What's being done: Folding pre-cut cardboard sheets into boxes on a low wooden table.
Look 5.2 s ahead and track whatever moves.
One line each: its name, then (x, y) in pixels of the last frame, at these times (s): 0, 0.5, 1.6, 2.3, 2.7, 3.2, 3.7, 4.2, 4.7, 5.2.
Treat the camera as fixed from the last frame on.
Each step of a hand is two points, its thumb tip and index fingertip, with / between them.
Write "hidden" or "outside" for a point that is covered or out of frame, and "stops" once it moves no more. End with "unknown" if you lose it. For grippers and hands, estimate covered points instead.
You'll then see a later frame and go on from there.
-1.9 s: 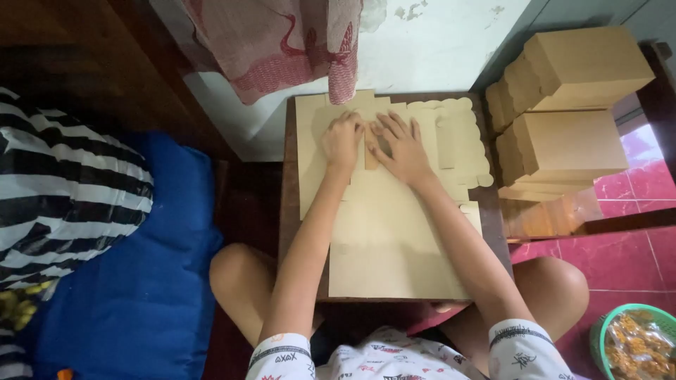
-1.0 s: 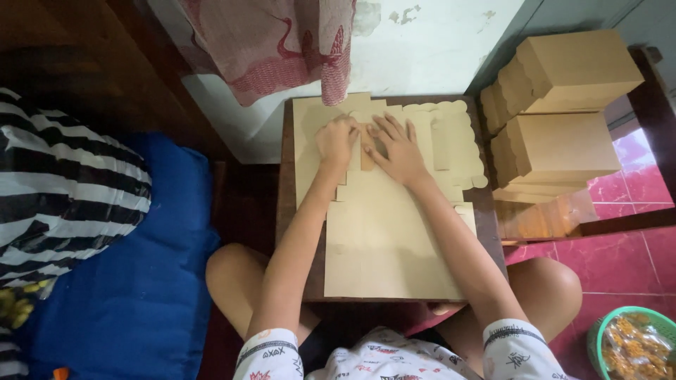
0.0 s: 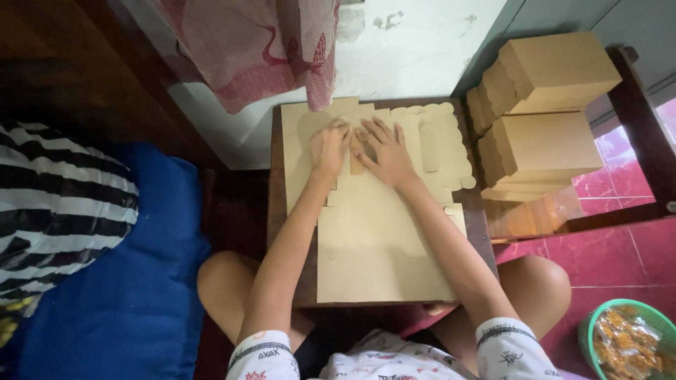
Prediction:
left hand: (352, 130)/(351, 133) (341, 142)/(342, 149) (341, 170)/(346, 171) (348, 170)/(347, 176) (349, 153)/(347, 160) (347, 126)/(347, 133) (345, 133)/(347, 136) (351, 132)/(349, 135) (341, 144)/(343, 151) (346, 158)/(346, 164)
right hand: (354, 153)/(357, 136) (355, 157)/(357, 135) (353, 163)/(357, 135) (357, 156)/(358, 125) (356, 156)/(370, 113) stops

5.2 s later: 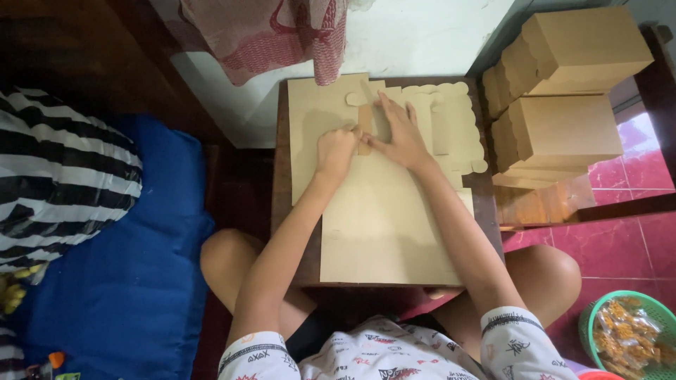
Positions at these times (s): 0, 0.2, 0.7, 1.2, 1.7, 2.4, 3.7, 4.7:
scalloped pre-cut cardboard sheet: (388, 183) (388, 183) (389, 185) (388, 182) (389, 181) (389, 182) (397, 187) (407, 182)
left hand: (351, 138)/(352, 144) (355, 139)/(353, 144) (368, 158)/(356, 155) (363, 161)/(355, 153) (352, 157)/(353, 151) (343, 152)/(352, 145) (354, 144)/(348, 131) (361, 142)/(360, 134)
right hand: (359, 138)/(379, 92) (360, 140)/(377, 93) (370, 127)/(361, 119) (366, 120)/(359, 110) (367, 120)/(361, 111) (373, 114)/(371, 117) (425, 113)/(441, 92) (445, 143)/(448, 120)

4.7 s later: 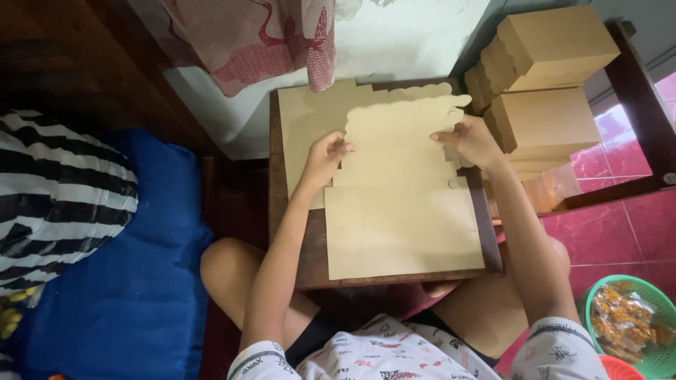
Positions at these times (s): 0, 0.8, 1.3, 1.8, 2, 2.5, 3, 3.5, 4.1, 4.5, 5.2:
left hand: (351, 146)/(349, 138) (362, 172)/(369, 161) (389, 189)/(386, 165) (388, 194)/(395, 164) (388, 193)/(394, 164) (386, 193)/(376, 167) (389, 193)/(375, 171) (388, 190)/(375, 169) (388, 193)/(374, 169) (408, 217)/(388, 168) (409, 177)/(407, 164)
right hand: (432, 142)/(434, 120) (428, 157)/(418, 150) (424, 147)/(422, 139) (419, 147)/(418, 140) (414, 148)/(411, 141) (389, 150)/(384, 145) (367, 151)/(363, 147) (360, 155)/(357, 151) (408, 148)/(405, 143) (418, 147)/(420, 139) (448, 113)/(432, 122)

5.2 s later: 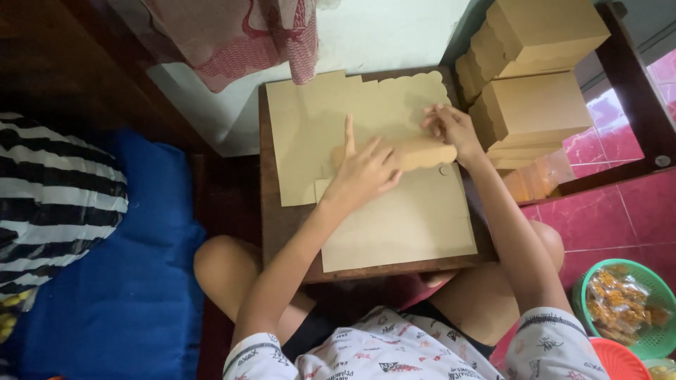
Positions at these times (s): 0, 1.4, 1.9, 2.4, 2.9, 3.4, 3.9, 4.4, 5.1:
left hand: (400, 169)/(397, 156) (406, 164)/(399, 127) (406, 170)/(415, 148) (404, 171)/(415, 151) (409, 162)/(407, 144) stops
right hand: (439, 103)/(423, 112) (441, 115)/(436, 110) (446, 132)/(442, 127) (439, 138)/(426, 123) (418, 157)/(411, 134) (420, 140)/(417, 133) (420, 140)/(420, 135) (417, 141)/(417, 135) (420, 154)/(420, 148)

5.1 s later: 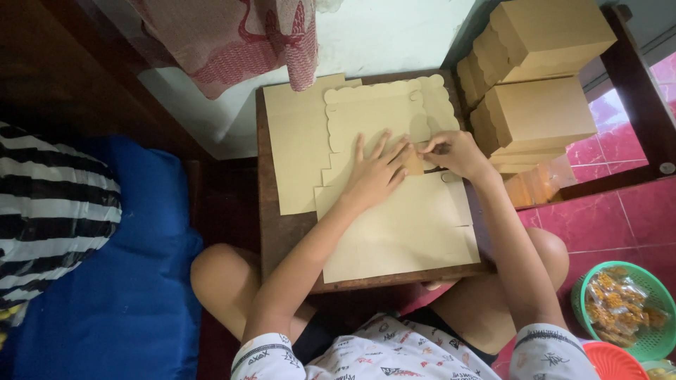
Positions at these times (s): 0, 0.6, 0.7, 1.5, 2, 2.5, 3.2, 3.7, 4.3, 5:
right hand: (421, 158)/(422, 152) (420, 169)/(424, 163) (421, 171)/(424, 165) (417, 168)/(421, 159) (419, 147)/(423, 140) (419, 149)/(423, 147) (425, 142)/(425, 140) (424, 143)/(423, 140) (422, 145)/(424, 141) (425, 147)/(427, 144)

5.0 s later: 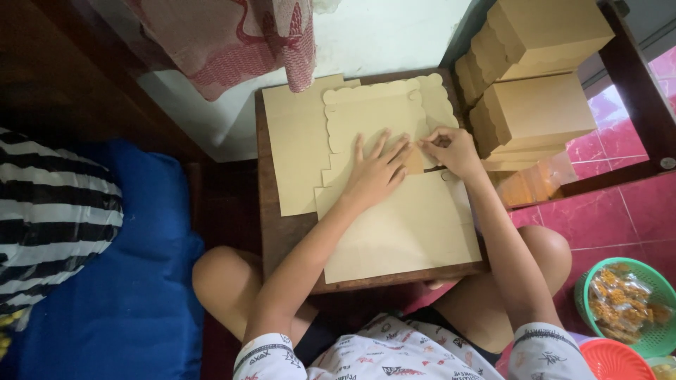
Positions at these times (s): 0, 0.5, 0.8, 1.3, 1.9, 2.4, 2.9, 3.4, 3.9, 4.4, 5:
left hand: (407, 169)/(412, 148) (407, 168)/(412, 146) (407, 168)/(411, 147) (408, 168)/(411, 149) (407, 168)/(412, 147) (407, 169)/(412, 147) (407, 170)/(412, 150) (407, 170)/(412, 149) (394, 157)/(397, 134) (408, 176)/(414, 155) (407, 174)/(417, 150)
right hand: (424, 146)/(426, 143) (422, 145)/(424, 143) (422, 152)/(422, 147) (421, 151)/(423, 146) (423, 152)/(426, 148) (423, 154)/(426, 150) (422, 164)/(423, 160) (424, 167)/(423, 160) (423, 173)/(422, 166) (431, 130)/(423, 126) (433, 133)/(423, 128)

